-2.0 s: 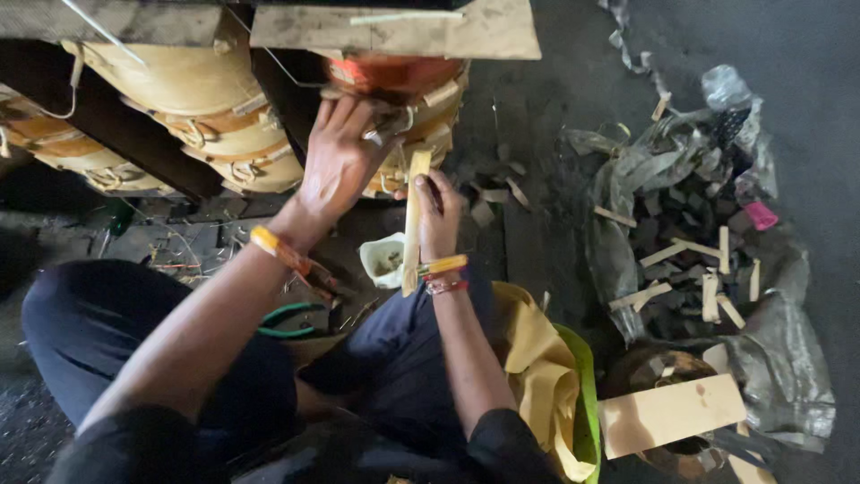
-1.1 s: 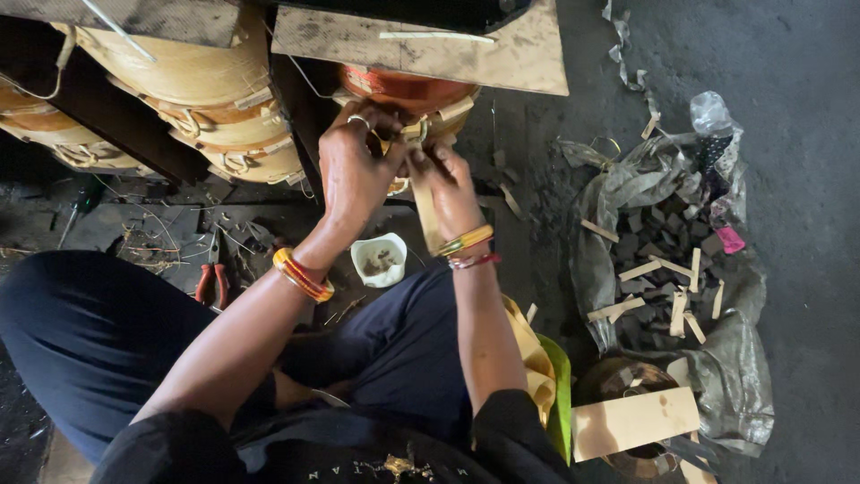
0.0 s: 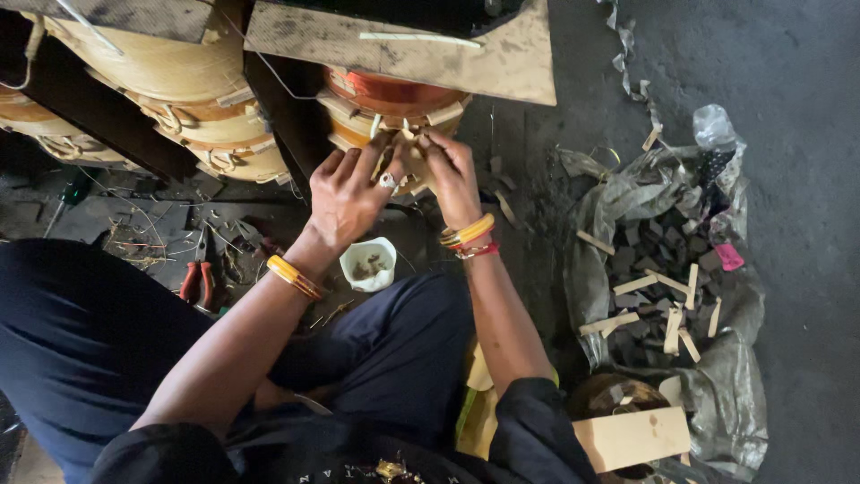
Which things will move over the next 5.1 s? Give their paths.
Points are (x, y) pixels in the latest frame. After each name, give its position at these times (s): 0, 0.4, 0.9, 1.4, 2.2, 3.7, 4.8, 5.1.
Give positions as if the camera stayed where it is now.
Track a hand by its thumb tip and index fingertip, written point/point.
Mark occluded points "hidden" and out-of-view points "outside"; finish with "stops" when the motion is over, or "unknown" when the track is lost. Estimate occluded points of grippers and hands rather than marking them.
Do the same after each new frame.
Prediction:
narrow tan paper strip: (410, 138) (408, 142) (427, 149) (416, 155) (393, 111) (404, 174) (394, 135) (382, 107)
left hand: (384, 178)/(399, 148) (403, 150)/(389, 135) (410, 151)/(398, 124) (404, 157)/(388, 137) (405, 168)/(400, 153) (388, 193)/(395, 224) (396, 150)/(387, 141) (398, 139)/(399, 141)
right hand: (425, 146)/(412, 140) (415, 152)/(411, 148) (443, 164)/(432, 150) (411, 143)/(422, 156) (421, 147)/(405, 137) (426, 138)/(426, 141) (423, 141)/(430, 131) (400, 150)/(394, 142)

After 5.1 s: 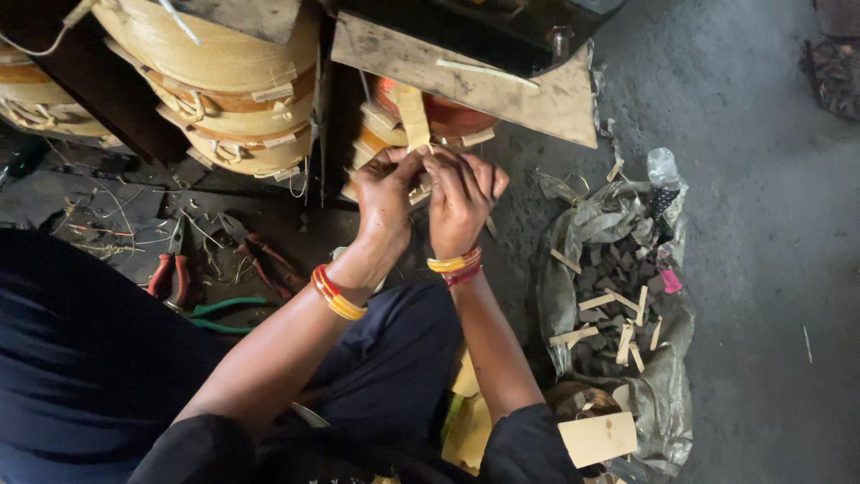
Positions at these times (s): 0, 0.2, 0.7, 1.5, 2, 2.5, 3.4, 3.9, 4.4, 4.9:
narrow tan paper strip: (414, 121) (423, 122) (449, 129) (457, 130) (438, 140) (426, 181) (410, 205) (407, 197) (416, 160) (411, 178)
left hand: (420, 152)/(419, 154) (423, 151)/(420, 158) (422, 174)/(420, 148) (415, 157)/(416, 148) (409, 158)/(406, 158) (405, 184)/(408, 186) (419, 184)/(414, 175) (419, 165)/(426, 169) (418, 154)/(414, 156) (409, 180)/(411, 155)
right hand: (431, 165)/(427, 157) (441, 167)/(440, 153) (435, 170)/(433, 151) (436, 171)/(435, 164) (442, 172)/(428, 163) (443, 172)/(429, 164) (434, 169)/(428, 162) (444, 176)/(434, 159) (437, 162)/(456, 166) (420, 174)/(422, 160)

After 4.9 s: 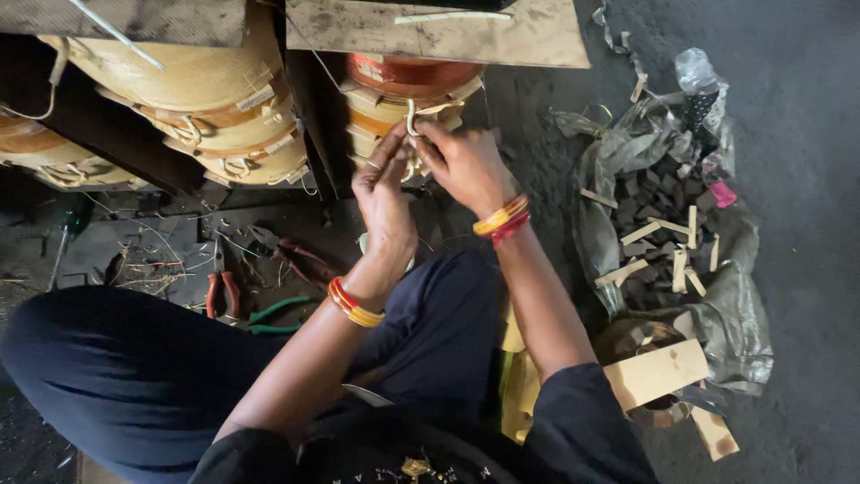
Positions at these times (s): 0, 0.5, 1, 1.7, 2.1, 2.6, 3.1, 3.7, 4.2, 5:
narrow tan paper strip: (411, 151) (411, 162) (408, 154) (440, 116) (409, 135) (410, 125) (432, 114) (415, 126) (420, 122) (429, 121)
left hand: (409, 153)/(406, 127) (411, 169)/(398, 160) (399, 131)/(403, 124) (409, 134)/(410, 119) (397, 148)/(387, 131) (387, 115)/(404, 127) (412, 123)/(406, 124) (401, 128)/(401, 122) (400, 118)/(393, 116) (412, 125)/(419, 115)
right hand: (418, 145)/(418, 129) (433, 151)/(426, 128) (433, 153)/(431, 127) (432, 161)/(427, 122) (418, 136)/(413, 136) (419, 141)/(424, 136) (434, 148)/(437, 129) (411, 123)/(403, 138) (420, 157)/(431, 121) (391, 244)/(404, 217)

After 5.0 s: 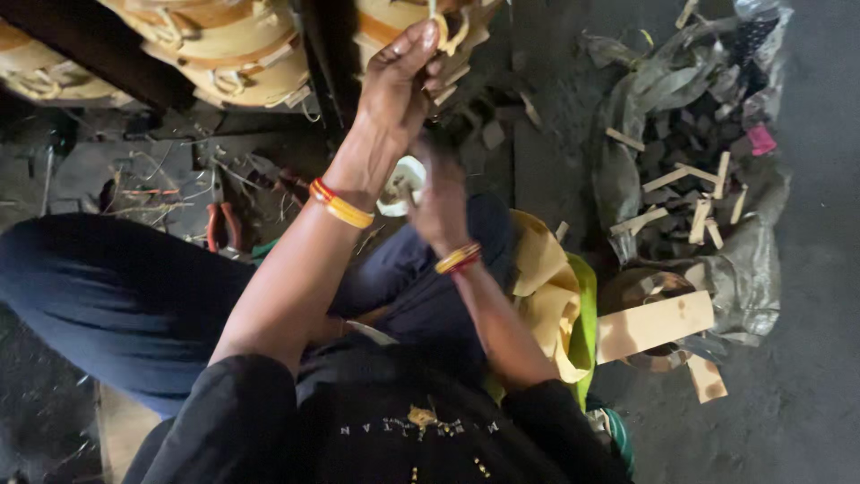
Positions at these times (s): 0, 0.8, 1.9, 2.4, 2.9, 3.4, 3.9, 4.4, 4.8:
left hand: (429, 36)/(438, 25) (441, 31)/(447, 29) (447, 33)/(457, 28) (446, 39)/(445, 32) (441, 43)/(431, 35) (438, 42)/(436, 43) (413, 51)/(427, 38) (448, 48)/(446, 33) (451, 38)/(449, 35)
right hand: (400, 178)/(415, 149) (376, 214)/(373, 190) (465, 28)/(469, 17) (483, 58)/(493, 28) (461, 103)/(453, 61) (452, 83)/(450, 34) (456, 61)/(452, 44) (466, 25)/(466, 35) (488, 58)/(496, 28)

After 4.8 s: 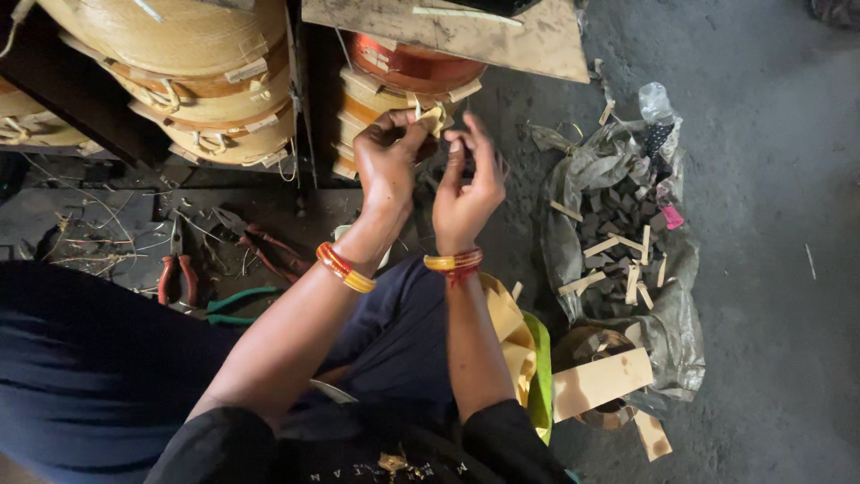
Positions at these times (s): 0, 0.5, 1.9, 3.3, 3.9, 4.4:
wide tan paper strip: hidden hidden hidden (513, 377) (466, 334) (440, 308)
left hand: (423, 122)/(421, 120) (410, 127)/(419, 117) (428, 136)/(419, 134) (495, 382)/(499, 350) (443, 327)/(486, 315) (455, 306)/(464, 295)
right hand: (456, 142)/(463, 120) (434, 138)/(429, 116) (465, 164)/(477, 137) (466, 387)/(482, 378) (470, 357)/(481, 332) (483, 349)/(483, 339)

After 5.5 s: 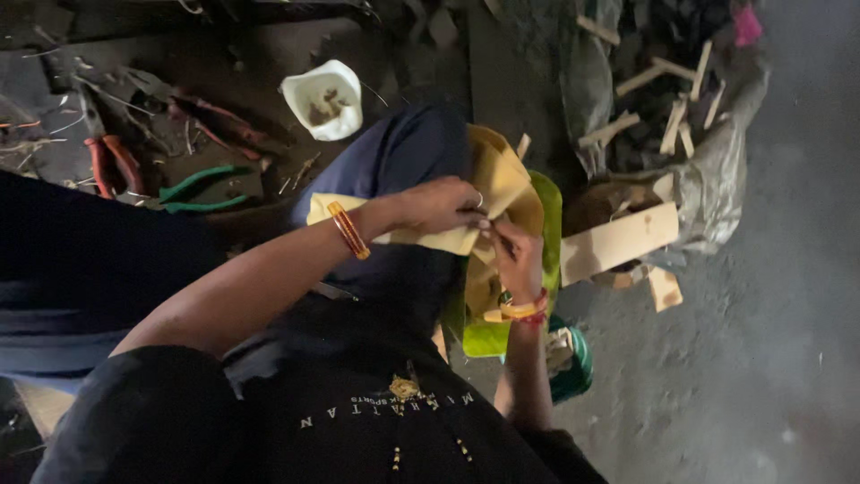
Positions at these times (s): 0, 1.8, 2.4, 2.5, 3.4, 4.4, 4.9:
wide tan paper strip: (410, 234) (328, 184) (249, 149) (250, 150) (409, 191) stops
left hand: (483, 224)/(474, 219) (307, 210)/(315, 172) (143, 136)/(133, 119) (138, 134)/(128, 117) (325, 169)/(334, 157) (330, 169)/(345, 161) (333, 170)/(337, 168)

